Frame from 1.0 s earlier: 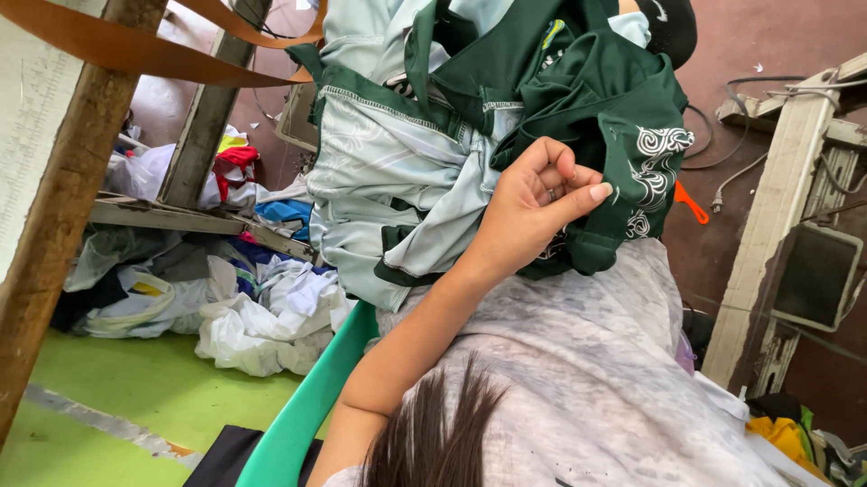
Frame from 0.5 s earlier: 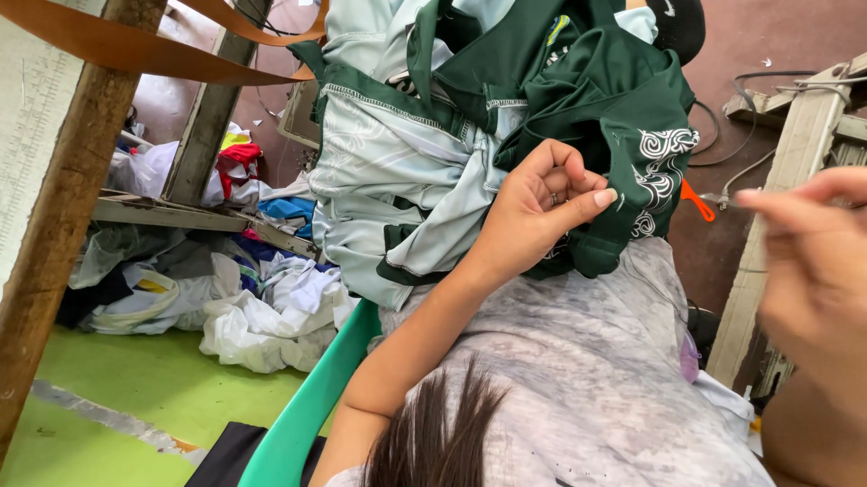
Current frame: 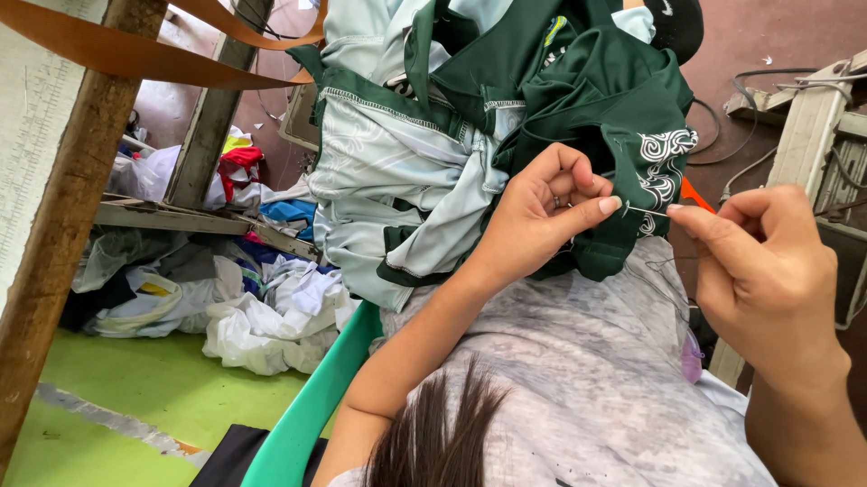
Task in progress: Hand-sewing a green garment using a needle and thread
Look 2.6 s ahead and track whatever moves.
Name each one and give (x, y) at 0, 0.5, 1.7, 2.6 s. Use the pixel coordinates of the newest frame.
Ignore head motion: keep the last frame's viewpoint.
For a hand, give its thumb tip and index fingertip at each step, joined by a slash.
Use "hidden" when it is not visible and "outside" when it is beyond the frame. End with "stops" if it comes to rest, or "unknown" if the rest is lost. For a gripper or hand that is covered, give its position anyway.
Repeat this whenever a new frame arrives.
sewing needle with thread: (650, 211) (645, 210) (632, 208) (585, 200)
left hand: (611, 205)/(583, 192) (612, 206)/(590, 182) (610, 206)/(580, 187) (574, 205)/(564, 181)
right hand: (711, 223)/(677, 208) (678, 217)/(665, 204) (642, 211)/(638, 203) (593, 204)/(590, 193)

